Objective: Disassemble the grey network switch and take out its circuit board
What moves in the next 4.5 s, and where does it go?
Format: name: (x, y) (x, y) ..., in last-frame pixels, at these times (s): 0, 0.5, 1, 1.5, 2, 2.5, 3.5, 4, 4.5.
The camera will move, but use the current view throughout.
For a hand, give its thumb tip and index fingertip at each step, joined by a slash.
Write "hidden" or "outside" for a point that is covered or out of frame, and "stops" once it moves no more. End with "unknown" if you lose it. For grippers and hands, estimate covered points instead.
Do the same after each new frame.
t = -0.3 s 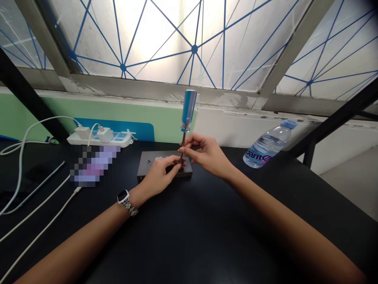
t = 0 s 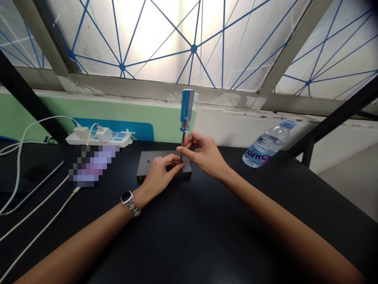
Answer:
left hand: (185, 165)/(185, 164) (184, 163)/(187, 162) (183, 161)/(184, 162) (186, 164)/(180, 158) (181, 162)/(182, 163) (185, 165)/(182, 165) (182, 164)/(184, 170) (183, 164)/(182, 164) (184, 165)/(184, 162)
right hand: (178, 150)/(185, 148) (179, 153)/(182, 155) (177, 155)/(174, 148) (175, 153)/(183, 155) (179, 153)/(176, 150) (174, 153)/(185, 154) (178, 159)/(175, 158) (176, 159)/(181, 158) (178, 159)/(182, 158)

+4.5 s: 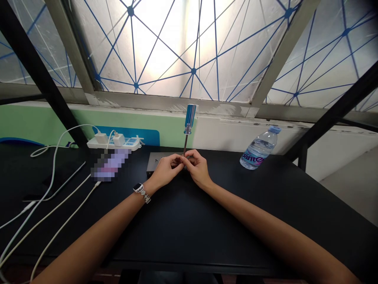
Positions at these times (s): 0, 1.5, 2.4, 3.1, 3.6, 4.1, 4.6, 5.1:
blue-handled screwdriver: (188, 131) (219, 131) (204, 129) (196, 129) stops
grey network switch: (169, 164) (171, 164) (171, 180) (177, 181) stops
left hand: (186, 163)/(187, 162) (175, 169)/(172, 155) (181, 169)/(178, 158) (184, 168)/(182, 158) unknown
right hand: (182, 158)/(185, 158) (197, 143)/(196, 148) (189, 146)/(189, 152) (187, 149)/(186, 153) (188, 149)/(185, 152) (184, 151)/(190, 153) (184, 149)/(184, 155) (185, 149)/(184, 153)

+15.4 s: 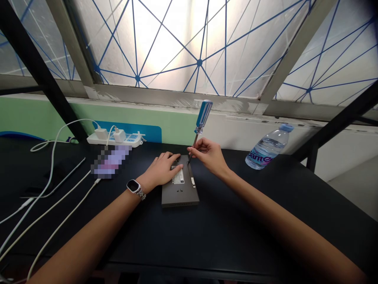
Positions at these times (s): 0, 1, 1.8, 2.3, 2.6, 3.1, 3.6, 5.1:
blue-handled screwdriver: (198, 129) (199, 127) (205, 126) (211, 125) (207, 126) (205, 127) (202, 128) (211, 124)
right hand: (188, 149)/(194, 150) (189, 147)/(193, 149) (193, 143)/(191, 143) (196, 141)/(196, 139) (195, 143)/(193, 140) (194, 143)/(192, 141) (189, 147)/(196, 148) (197, 139)/(195, 139)

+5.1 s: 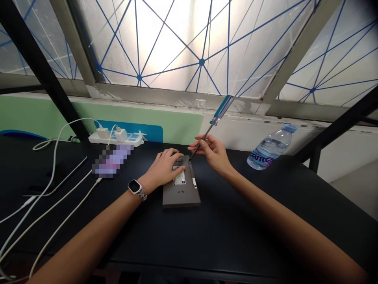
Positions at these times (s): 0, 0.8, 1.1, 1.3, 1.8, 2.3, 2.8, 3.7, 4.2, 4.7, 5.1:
blue-handled screwdriver: (213, 124) (216, 126) (217, 128) (218, 129) (220, 132) (221, 135) (220, 137) (221, 139) (220, 143) (213, 148) (210, 151)
tiny screw: hidden (186, 161) (184, 161) (184, 160) (184, 160) (184, 158) (184, 157) (183, 156) (159, 158) (146, 166) (148, 167)
left hand: (185, 166)/(185, 157) (185, 164)/(185, 166) (183, 163)/(184, 163) (183, 162)/(183, 163) (182, 161)/(183, 162) (181, 159)/(182, 160) (181, 160)/(182, 160) (180, 157)/(181, 160) (156, 159)/(157, 159) (143, 167)/(143, 166) (146, 165)/(148, 165)
right hand: (199, 139)/(197, 139) (200, 139)/(199, 141) (199, 140)/(201, 143) (199, 140)/(201, 143) (202, 139)/(204, 142) (203, 138)/(207, 142) (204, 138)/(206, 144) (205, 137)/(208, 145) (208, 142)/(209, 151) (204, 149)/(206, 158) (203, 151)/(207, 161)

